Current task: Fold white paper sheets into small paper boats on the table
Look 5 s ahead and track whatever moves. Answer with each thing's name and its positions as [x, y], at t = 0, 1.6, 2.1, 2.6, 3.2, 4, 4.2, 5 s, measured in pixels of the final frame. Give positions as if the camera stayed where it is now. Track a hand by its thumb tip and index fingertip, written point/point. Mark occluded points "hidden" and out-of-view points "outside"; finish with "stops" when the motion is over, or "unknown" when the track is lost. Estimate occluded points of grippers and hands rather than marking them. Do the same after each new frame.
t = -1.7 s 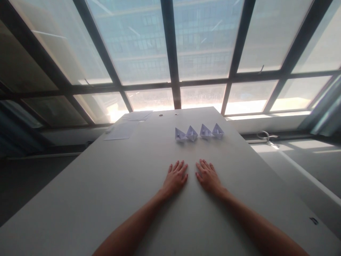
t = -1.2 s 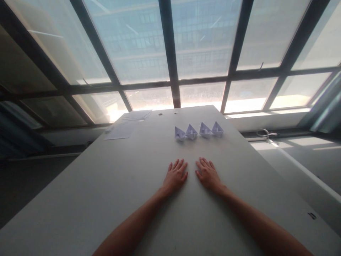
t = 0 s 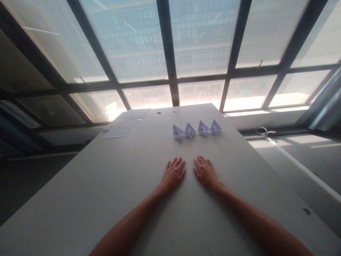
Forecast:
left hand: [184, 171]/[185, 162] outside outside outside outside unknown
right hand: [195, 169]/[194, 160] [196, 177]/[193, 177] [197, 177]/[194, 176] [197, 177]/[194, 177] [198, 177]/[195, 177] [195, 177]/[191, 178] [194, 177]/[190, 179] [193, 175]/[188, 176]

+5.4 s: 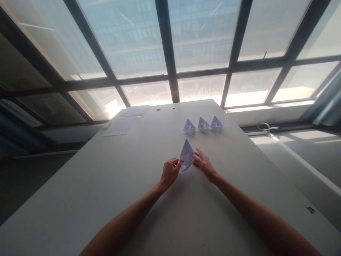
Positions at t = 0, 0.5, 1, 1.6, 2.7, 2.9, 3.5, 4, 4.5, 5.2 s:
white paper boat / creased sheet: [186, 156] [191, 168] [189, 171] [188, 172] [191, 161] [190, 160] [191, 157] [190, 150] [183, 145] [183, 148]
left hand: [181, 160]/[183, 165] [188, 159]/[190, 155] [188, 158]/[186, 157] [186, 156]/[187, 157] [187, 156]/[186, 147] [185, 155]/[186, 150] [186, 155]/[187, 153] [181, 151]/[182, 149] [171, 148]/[172, 149] [170, 148]/[164, 142]
right hand: [194, 155]/[193, 148] [191, 155]/[187, 161] [189, 158]/[188, 165] [189, 161]/[185, 164] [196, 152]/[193, 155] [197, 151]/[194, 152] [199, 149]/[197, 150] [204, 146]/[200, 146] [192, 157]/[190, 156] [198, 153]/[198, 150]

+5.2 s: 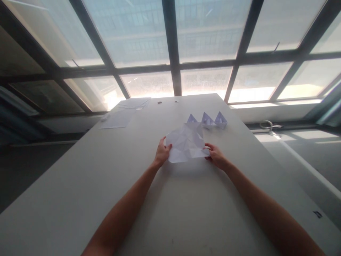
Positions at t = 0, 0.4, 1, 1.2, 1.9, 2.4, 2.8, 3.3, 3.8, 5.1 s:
white paper boat / creased sheet: [186, 144] [184, 154] [184, 160] [186, 164] [189, 165] [187, 164] [188, 163] [189, 163] [186, 163] [163, 171]
left hand: [172, 144]/[166, 137] [170, 150]/[170, 137] [196, 166]/[197, 154] [199, 171]/[201, 157] [200, 171]/[203, 160] [199, 170]/[201, 158] [197, 166]/[198, 155] [192, 161]/[192, 151] [163, 149]/[163, 143] [176, 151]/[174, 143]
right hand: [202, 150]/[201, 147] [201, 154]/[197, 149] [198, 151]/[201, 147] [204, 152]/[207, 146] [214, 162]/[207, 154] [203, 164]/[204, 155] [204, 154]/[205, 145] [203, 164]/[200, 153] [204, 164]/[201, 153] [151, 214]/[151, 197]

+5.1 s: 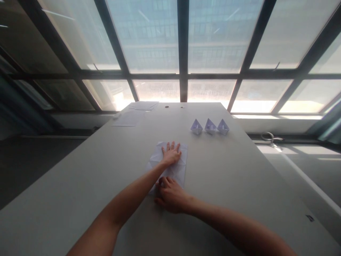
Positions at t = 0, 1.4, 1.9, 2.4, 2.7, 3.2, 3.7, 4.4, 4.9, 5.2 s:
white paper boat / creased sheet: [168, 167] [155, 171] stops
white paper boat / creased sheet: [197, 128] [186, 147] [190, 156] [194, 154] [191, 151] [195, 151] [197, 153] [194, 157] [199, 147] [199, 146]
left hand: [180, 151]/[179, 144] [183, 145]/[184, 139] [188, 150]/[191, 151] [187, 150]/[190, 155] [186, 148]/[189, 149] [185, 152]/[188, 143] [186, 148]/[189, 148] [184, 146]/[186, 150] [188, 151]/[187, 144] [190, 156]/[187, 144]
right hand: [156, 204]/[157, 190] [190, 157]/[190, 157] [190, 149]/[190, 152] [206, 142]/[209, 146] [202, 147]/[204, 151] [200, 152]/[202, 157] [204, 151]/[206, 153] [200, 154]/[201, 158] [207, 148]/[207, 154] [209, 146]/[211, 153]

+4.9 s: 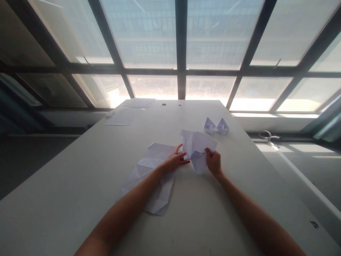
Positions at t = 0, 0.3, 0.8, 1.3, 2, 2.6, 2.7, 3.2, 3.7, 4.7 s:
white paper boat / creased sheet: [198, 149] [198, 147] [199, 151] [201, 145] [211, 172] [210, 178] [212, 181] [207, 159] [153, 174] [154, 179]

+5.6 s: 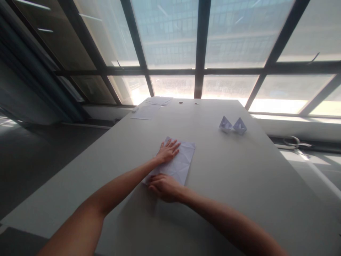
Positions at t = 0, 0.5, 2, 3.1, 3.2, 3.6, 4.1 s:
white paper boat / creased sheet: [172, 166] [169, 166] [157, 165] [155, 168] stops
white paper boat: [226, 125] [226, 125] [226, 125] [227, 123] [227, 126] [203, 141] [203, 151]
left hand: [179, 150]/[181, 143] [176, 139]/[176, 138] [194, 138]/[197, 138] [195, 138]/[197, 138] [195, 138]/[198, 139] [200, 138]/[200, 134] [203, 142]/[203, 148]
right hand: [151, 191]/[148, 188] [159, 195]/[160, 171] [157, 220]/[157, 191] [227, 133]/[225, 131] [225, 135]/[223, 133] [207, 153]/[204, 153] [213, 148]/[212, 146]

